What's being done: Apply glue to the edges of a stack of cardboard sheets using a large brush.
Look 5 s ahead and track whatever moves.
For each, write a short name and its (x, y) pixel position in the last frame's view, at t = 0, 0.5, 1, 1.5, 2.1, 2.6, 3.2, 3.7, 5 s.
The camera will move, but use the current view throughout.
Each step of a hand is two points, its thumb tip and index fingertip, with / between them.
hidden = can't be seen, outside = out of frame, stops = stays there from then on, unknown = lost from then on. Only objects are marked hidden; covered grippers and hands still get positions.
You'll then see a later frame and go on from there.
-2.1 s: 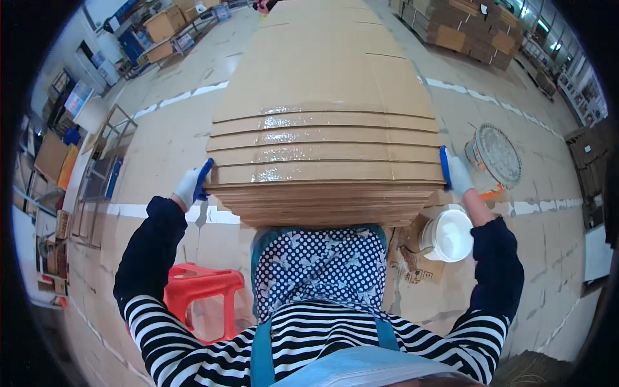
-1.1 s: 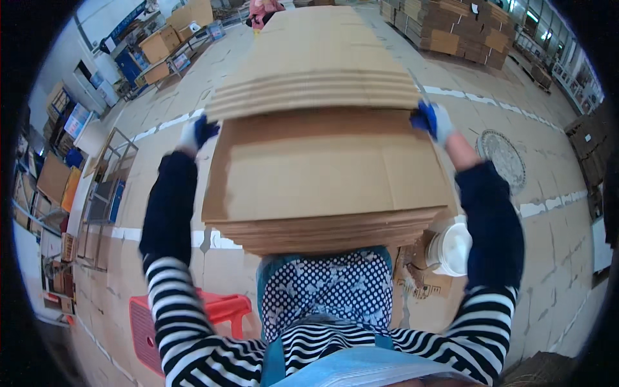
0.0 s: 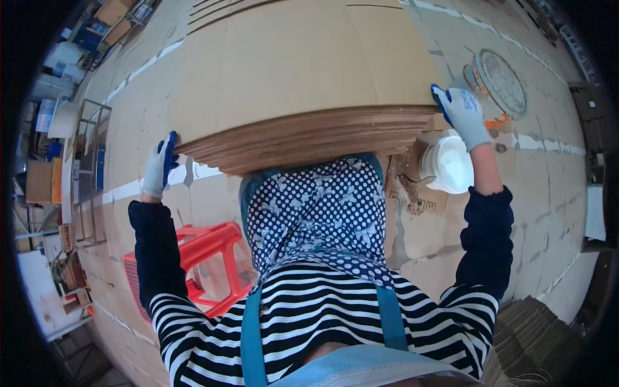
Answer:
fanned batch of cardboard sheets: (308, 63) (307, 60) (292, 59) (288, 58) (307, 64) (298, 60) (288, 64) (303, 58) (305, 65)
left hand: (170, 143)/(173, 139) (166, 129)/(171, 137) (174, 123)/(172, 134) (169, 128)/(167, 139) (172, 115)/(173, 117) (181, 92)/(179, 105) (172, 113)/(176, 124) (161, 131)/(167, 131) (175, 140)/(181, 152)
right hand: (440, 93)/(449, 97) (443, 78)/(441, 83) (440, 73)/(446, 80) (445, 90)/(457, 100) (442, 78)/(446, 86) (431, 55)/(438, 62) (441, 64)/(439, 79) (455, 88)/(450, 93) (445, 101)/(454, 110)

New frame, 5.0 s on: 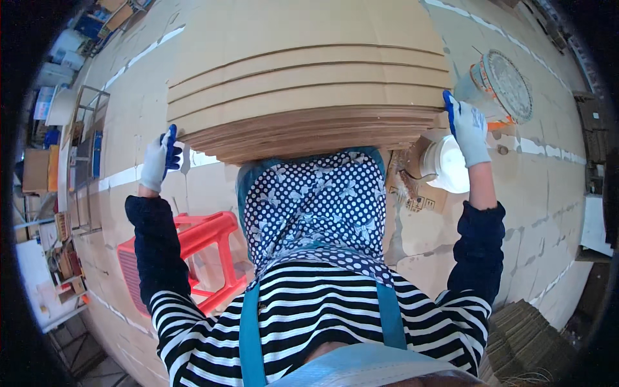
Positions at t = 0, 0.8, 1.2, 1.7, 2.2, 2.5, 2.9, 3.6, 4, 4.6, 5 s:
left hand: (170, 128)/(177, 140) (171, 107)/(169, 116) (170, 129)/(175, 143) (162, 122)/(164, 116) (172, 104)/(168, 114) (177, 126)/(179, 132) (167, 123)/(162, 117) (167, 110)/(169, 121) (162, 124)/(166, 126) (168, 106)/(167, 112) (176, 126)/(179, 140)
right hand: (451, 97)/(459, 107) (444, 76)/(447, 86) (448, 93)/(455, 108) (450, 83)/(441, 88) (440, 71)/(444, 82) (445, 89)/(452, 98) (451, 81)/(445, 87) (440, 73)/(447, 85) (456, 75)/(448, 92) (436, 75)/(441, 85) (435, 89)/(449, 103)

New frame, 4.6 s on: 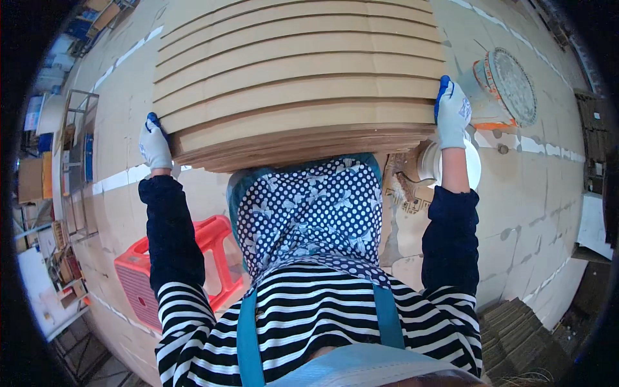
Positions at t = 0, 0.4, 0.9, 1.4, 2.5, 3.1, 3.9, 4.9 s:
fanned batch of cardboard sheets: (300, 48) (300, 54) (299, 54) (284, 55) (292, 53) (298, 56) (300, 46) (296, 54)
left hand: (152, 114)/(153, 119) (160, 137)/(165, 150) (152, 125)/(155, 127) (149, 106)/(155, 111) (154, 136)/(153, 126) (161, 113)/(160, 120) (155, 132)/(151, 130) (163, 110)/(167, 123)
right hand: (444, 78)/(447, 88) (442, 95)/(456, 111) (455, 86)/(448, 90) (465, 63)/(451, 78) (456, 89)/(456, 106) (445, 81)/(445, 88) (462, 93)/(448, 99) (442, 79)/(442, 91)

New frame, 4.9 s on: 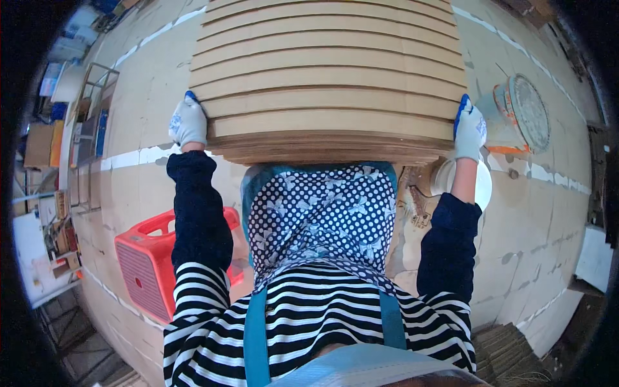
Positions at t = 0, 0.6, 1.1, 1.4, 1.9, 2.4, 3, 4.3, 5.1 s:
fanned batch of cardboard sheets: (329, 56) (314, 31) (331, 31) stops
large wooden-handled glue brush: (419, 198) (419, 198) (419, 198) (419, 198) (424, 193) (475, 185) (489, 198) (340, 48) outside
left hand: (187, 93)/(189, 107) (184, 68)/(186, 82) (192, 63)/(192, 73) (187, 65)/(188, 71) (193, 61)/(186, 70) (189, 62)/(187, 70) (189, 63)/(188, 70) outside outside
right hand: (466, 98)/(464, 110) (451, 61)/(454, 75) (459, 178)/(455, 174) (418, 221)/(435, 228) (411, 198)/(416, 200) (478, 184)/(475, 186) (490, 201)/(482, 204) (408, 83)/(416, 65) outside

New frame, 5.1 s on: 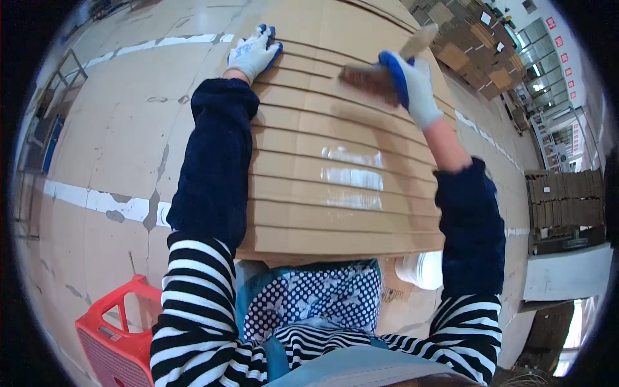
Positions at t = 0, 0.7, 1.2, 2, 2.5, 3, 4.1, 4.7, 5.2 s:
large wooden-handled glue brush: (382, 75) (368, 81) (359, 42) (375, 80) (385, 106) (413, 65) (432, 144) (426, 131) (356, 43)
right hand: (384, 61)/(384, 73) (368, 59)/(372, 66) (357, 25)/(364, 32) (373, 69)/(375, 76) (384, 76)/(384, 84) (415, 53)/(415, 61) (430, 114)/(426, 117) (427, 107)/(420, 114) (353, 32)/(358, 40)

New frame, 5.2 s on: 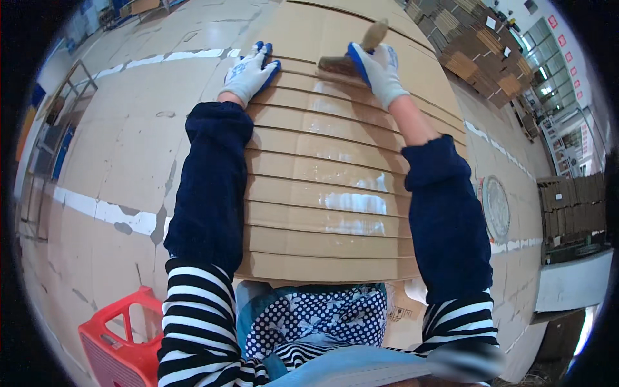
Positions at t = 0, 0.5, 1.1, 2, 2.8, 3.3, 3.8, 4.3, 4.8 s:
large wooden-handled glue brush: (353, 58) (347, 54) (347, 149) (427, 79) (426, 159) (406, 91) (387, 73) (369, 136) (434, 97)
right hand: (349, 47)/(356, 54) (344, 37)/(356, 45) (340, 122)/(351, 124) (437, 69)/(434, 73) (441, 136)/(431, 135) (406, 79)/(409, 83) (380, 52)/(389, 56) (372, 101)/(372, 102) (436, 89)/(430, 86)

